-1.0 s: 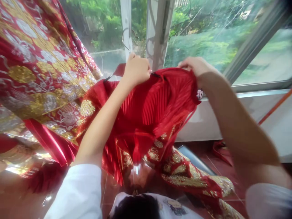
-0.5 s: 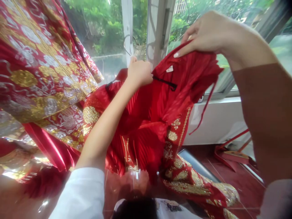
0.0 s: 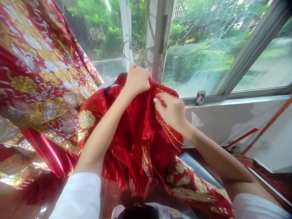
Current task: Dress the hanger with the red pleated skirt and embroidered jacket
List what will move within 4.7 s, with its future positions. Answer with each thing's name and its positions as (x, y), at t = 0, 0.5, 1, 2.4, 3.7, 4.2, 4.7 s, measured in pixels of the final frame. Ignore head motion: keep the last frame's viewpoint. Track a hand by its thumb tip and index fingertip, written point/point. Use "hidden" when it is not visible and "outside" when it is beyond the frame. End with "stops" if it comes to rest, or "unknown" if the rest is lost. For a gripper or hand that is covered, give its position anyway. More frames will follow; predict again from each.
red pleated skirt with gold embroidery: (135, 131) (132, 129) (133, 130) (129, 129) (130, 135) (133, 130) (134, 131)
dark red hanger with metal hook: (123, 78) (123, 77) (131, 79) stops
left hand: (145, 82)/(150, 83) (148, 80)/(154, 73) (104, 90)/(103, 98) (102, 86)/(100, 85) (84, 92)/(88, 92) unknown
right hand: (156, 99)/(155, 98) (173, 92)/(171, 84) (151, 85)/(152, 90) (152, 79)/(155, 88) (159, 80)/(154, 84) (160, 81)/(159, 86) (152, 91)/(148, 84)

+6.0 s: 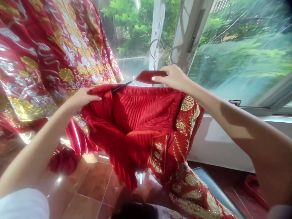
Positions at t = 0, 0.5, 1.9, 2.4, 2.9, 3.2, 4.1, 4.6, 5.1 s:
red pleated skirt with gold embroidery: (139, 131) (127, 130) (150, 125) (152, 124) (152, 125) (151, 123) (154, 117) (154, 119) (160, 120)
left hand: (98, 96)/(99, 96) (81, 75)/(84, 72) (128, 84)/(124, 89) (129, 87)/(123, 92) (127, 86)/(123, 93) (130, 90)/(124, 92) (138, 137)/(133, 138) (148, 128)/(147, 129) (180, 76)/(176, 84)
right hand: (151, 81)/(155, 79) (148, 77)/(154, 79) (170, 82)/(173, 83) (174, 83)/(183, 88) (195, 84)/(202, 92) (189, 87)/(194, 95) (148, 126)/(148, 121) (159, 120)/(163, 117) (212, 88)/(211, 91)

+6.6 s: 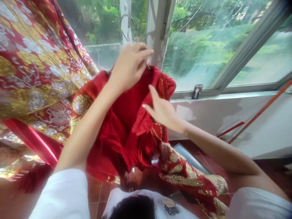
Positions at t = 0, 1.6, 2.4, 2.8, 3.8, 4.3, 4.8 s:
red pleated skirt with gold embroidery: (128, 122) (132, 121) (137, 116) (138, 114) stops
right hand: (145, 103)/(149, 85) (157, 72)/(159, 80) (134, 141)/(133, 140) (135, 146)/(134, 149) (135, 146)/(139, 151) (131, 127)/(132, 134) (126, 150)/(127, 159)

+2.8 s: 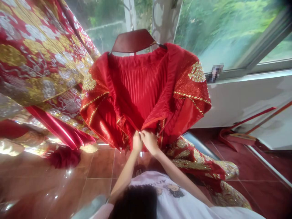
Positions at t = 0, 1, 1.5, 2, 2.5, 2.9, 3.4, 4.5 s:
right hand: (141, 132)/(140, 135) (141, 130)/(145, 135) (136, 112)/(137, 119) (132, 135)/(133, 142) (142, 118)/(147, 125) (144, 126)/(145, 133) (135, 126)/(133, 128) (134, 128)/(133, 132)

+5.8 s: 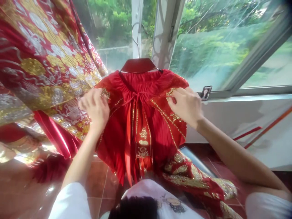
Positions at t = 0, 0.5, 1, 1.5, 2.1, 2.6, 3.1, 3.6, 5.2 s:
red pleated skirt with gold embroidery: (140, 122) (140, 117) (142, 123) (139, 119) (140, 119) (141, 118) (140, 118) (140, 119) (141, 114)
left hand: (107, 96)/(103, 92) (132, 105)/(133, 108) (142, 94)/(140, 90) (121, 86)/(110, 84) (136, 86)/(136, 90) (134, 94)/(135, 96) (125, 95)/(127, 96) (130, 86)/(128, 93) (118, 82)/(114, 82)
right hand: (171, 97)/(170, 99) (149, 100)/(148, 104) (147, 85)/(150, 89) (165, 96)/(165, 98) (142, 87)/(136, 87) (140, 89)/(135, 92) (153, 90)/(153, 92) (152, 86)/(146, 83) (173, 75)/(169, 74)

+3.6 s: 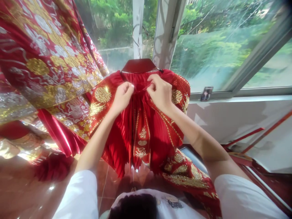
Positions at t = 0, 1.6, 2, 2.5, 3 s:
red pleated skirt with gold embroidery: (141, 119) (142, 114) (148, 108) (135, 103) (135, 103)
red and gold embroidered jacket: (189, 179) (189, 179) (189, 179) (199, 175) (189, 166)
left hand: (131, 86)/(129, 92) (119, 82)/(115, 82) (113, 77)/(115, 86) (163, 166)/(167, 159) (155, 165)/(156, 161)
right hand: (152, 86)/(147, 83) (173, 75)/(170, 74) (184, 63)/(197, 74) (172, 169)/(172, 157) (170, 154)/(167, 154)

